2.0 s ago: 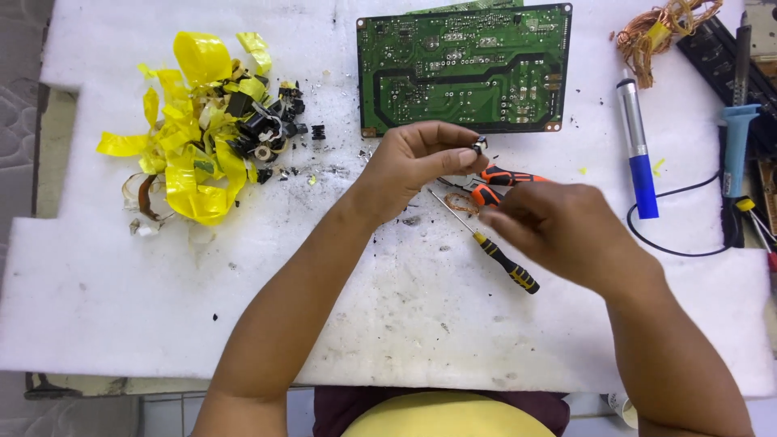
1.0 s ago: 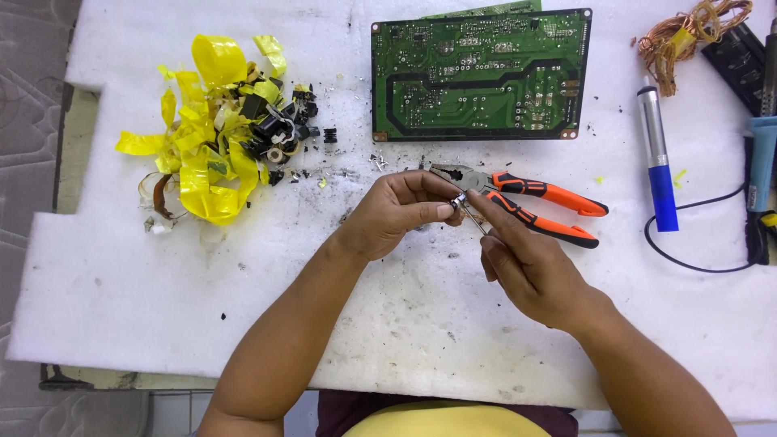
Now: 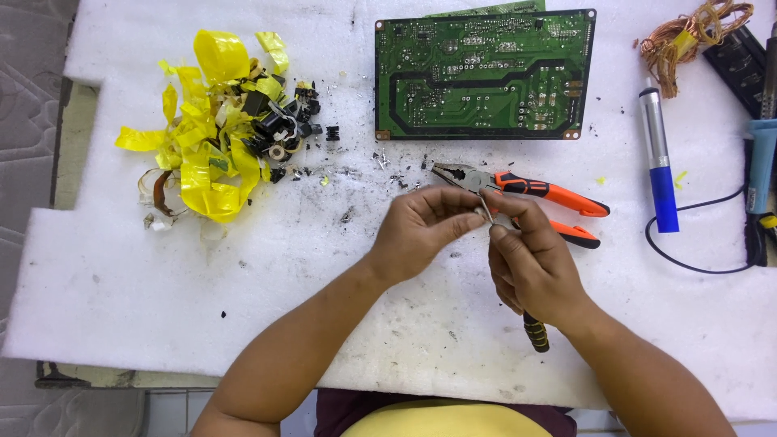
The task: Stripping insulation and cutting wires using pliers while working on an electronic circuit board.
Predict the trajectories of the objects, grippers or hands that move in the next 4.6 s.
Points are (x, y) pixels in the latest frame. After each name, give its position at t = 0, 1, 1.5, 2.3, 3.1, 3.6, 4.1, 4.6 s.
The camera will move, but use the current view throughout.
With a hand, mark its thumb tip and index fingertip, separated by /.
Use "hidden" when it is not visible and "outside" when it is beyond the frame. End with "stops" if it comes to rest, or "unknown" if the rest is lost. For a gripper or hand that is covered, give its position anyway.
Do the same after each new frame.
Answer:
small black coil component: (482, 211) (469, 192) stops
left hand: (479, 221)/(482, 204) (460, 196)/(463, 183) (465, 205)/(470, 187) (459, 201)/(462, 178) (464, 204)/(463, 189) (462, 206)/(462, 189) stops
right hand: (503, 231)/(482, 195) (492, 238)/(478, 187) (490, 240)/(474, 197) (504, 222)/(471, 185) (490, 242)/(474, 195) (490, 242)/(471, 198) (497, 234)/(472, 192) (491, 242)/(470, 196)

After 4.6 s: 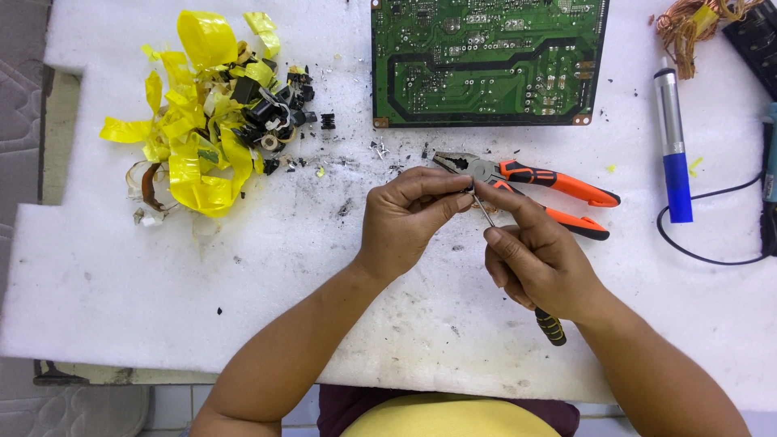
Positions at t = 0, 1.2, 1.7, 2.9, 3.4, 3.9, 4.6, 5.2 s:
black and yellow screwdriver: (516, 265) (545, 267) (523, 268) (523, 266) (521, 265) (519, 264) (521, 264) (526, 259)
right hand: (495, 237)/(474, 189) (527, 221)/(482, 180) (508, 235)/(478, 190) (507, 238)/(484, 185) (502, 244)/(482, 190) (498, 235)/(476, 197) (498, 234)/(475, 200) (508, 233)/(485, 194)

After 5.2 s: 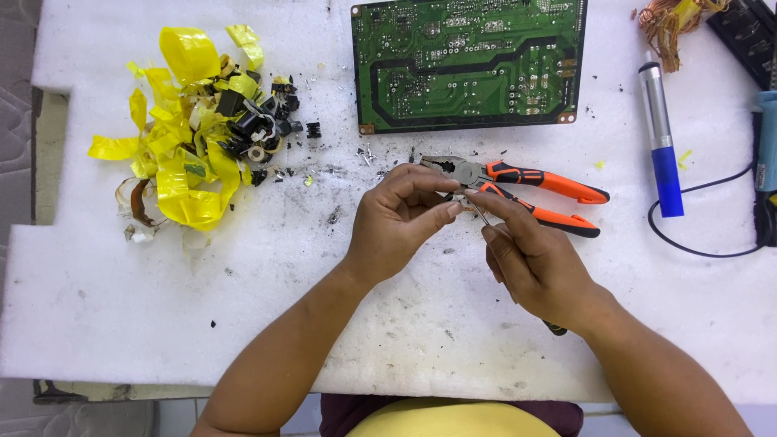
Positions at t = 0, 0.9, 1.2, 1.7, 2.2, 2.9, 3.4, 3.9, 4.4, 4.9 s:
black and yellow screwdriver: (514, 262) (517, 262) (514, 272) (540, 269) (541, 250) (529, 240) (520, 233) stops
small black coil component: (458, 198) (453, 197) (439, 183) (461, 202) (461, 201) (463, 208) (451, 208) (463, 224) (460, 216) (466, 224)
strip of white tape: (458, 198) (453, 197) (439, 182) (464, 204) (466, 193) (479, 195) (451, 209) (472, 209) (466, 207) (474, 233)
left hand: (451, 208)/(454, 183) (452, 203)/(447, 193) (439, 191)/(430, 182) (455, 209)/(458, 190) (451, 207)/(455, 192) (451, 209)/(460, 210) (440, 210)/(450, 209) (456, 227)/(463, 226) (456, 223)/(457, 211) (458, 224)/(461, 214)
right hand: (496, 236)/(472, 198) (487, 224)/(460, 194) (483, 237)/(450, 208) (521, 242)/(477, 208) (521, 207)/(481, 184) (476, 227)/(472, 196) (460, 213)/(455, 199) (482, 203)/(476, 204) (468, 209)/(463, 214) (491, 238)/(476, 237)

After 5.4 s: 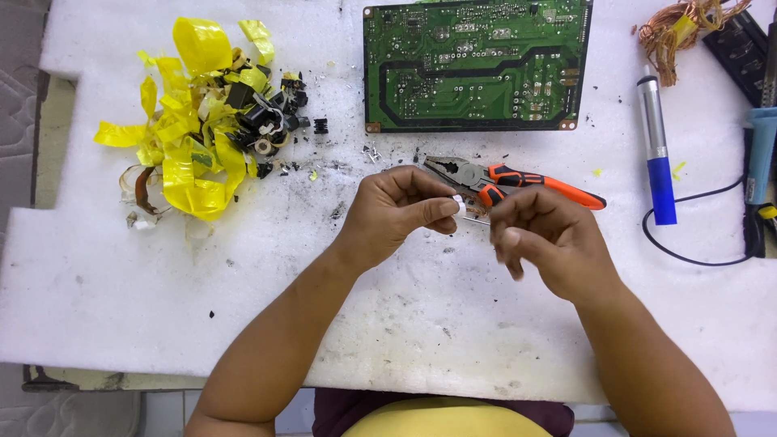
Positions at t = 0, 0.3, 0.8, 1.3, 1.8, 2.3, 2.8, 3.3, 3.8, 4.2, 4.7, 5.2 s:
small black coil component: (458, 206) (470, 216) (470, 215) (477, 219) (479, 215) (475, 213) (477, 213) (471, 213) (468, 211) (470, 219) stops
strip of white tape: (459, 205) (470, 214) (469, 216) (475, 216) (481, 215) (484, 214) (488, 227) (472, 214) (467, 216) (476, 220) (470, 219) (475, 228)
left hand: (453, 205)/(452, 194) (466, 217)/(462, 207) (463, 210)/(462, 202) (474, 224)/(475, 212) (471, 223)/(480, 201) (466, 213)/(477, 203) (468, 218)/(481, 213) (466, 214)/(466, 210) (462, 216)/(463, 215) (464, 220)/(475, 204) (459, 215)/(468, 208) (457, 214)/(467, 208)
right hand: (502, 234)/(493, 217) (463, 238)/(475, 199) (481, 217)/(473, 207) (489, 216)/(478, 214) (496, 213)/(487, 203) (491, 224)/(490, 211) (493, 238)/(484, 226) (481, 234)/(473, 214) (479, 237)/(469, 219) (489, 227)/(473, 218) (484, 226)/(481, 213) (494, 235)/(475, 227)

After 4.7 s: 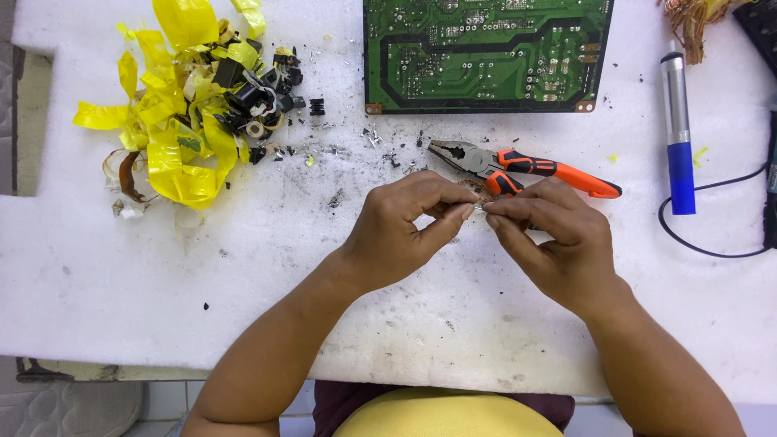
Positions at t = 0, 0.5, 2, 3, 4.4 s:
small black coil component: (476, 209) (474, 211) (485, 231) (463, 205) (459, 192)
strip of white tape: (477, 210) (482, 220) (501, 206) (461, 193) (455, 191)
left hand: (466, 206)/(476, 199) (464, 205)/(475, 199) (480, 237)/(488, 224) (467, 217)/(476, 193) (461, 200)/(462, 178)
right hand: (491, 217)/(488, 203) (501, 227)/(481, 218) (526, 193)/(518, 174) (491, 231)/(483, 210) (499, 239)/(472, 187)

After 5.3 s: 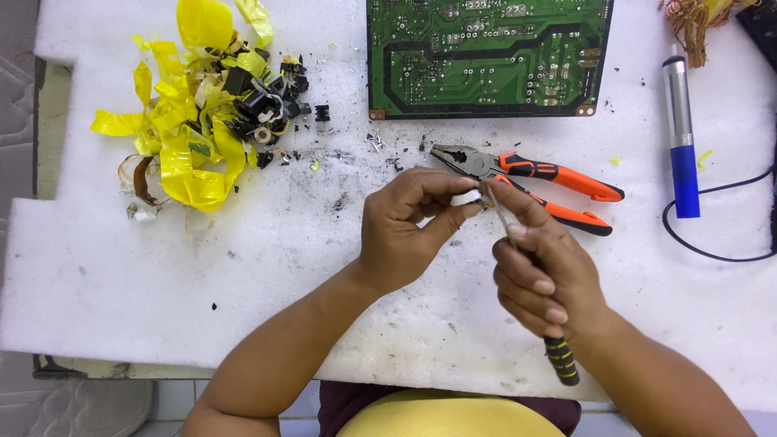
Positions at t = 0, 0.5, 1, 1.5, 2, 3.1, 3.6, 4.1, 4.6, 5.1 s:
black and yellow screwdriver: (529, 274) (523, 285) (517, 280) (525, 283) (523, 277) (470, 296) (364, 272) (407, 270) (455, 269) (455, 269)
small black coil component: (474, 198) (462, 193) (468, 196) (469, 197) (465, 193) (396, 132) (322, 107) (367, 125) (406, 146) (394, 138)
strip of white tape: (466, 197) (458, 189) (463, 199) (476, 195) (470, 192) (432, 215) hidden hidden hidden hidden
left hand: (473, 209)/(465, 186) (465, 203)/(462, 176) (470, 204)/(469, 183) (479, 206)/(468, 188) (468, 207)/(461, 155) (395, 140)/(404, 116) (308, 107)/(340, 77) (355, 133)/(376, 112) (395, 147)/(409, 144) (383, 141)/(393, 128)
right hand: (509, 238)/(493, 182) (502, 244)/(478, 186) (498, 239)/(484, 176) (509, 230)/(491, 181) (506, 229)/(483, 182) (470, 244)/(440, 207) (392, 202)/(370, 178) (451, 239)/(438, 234) (522, 227)/(535, 191) (538, 225)/(542, 205)

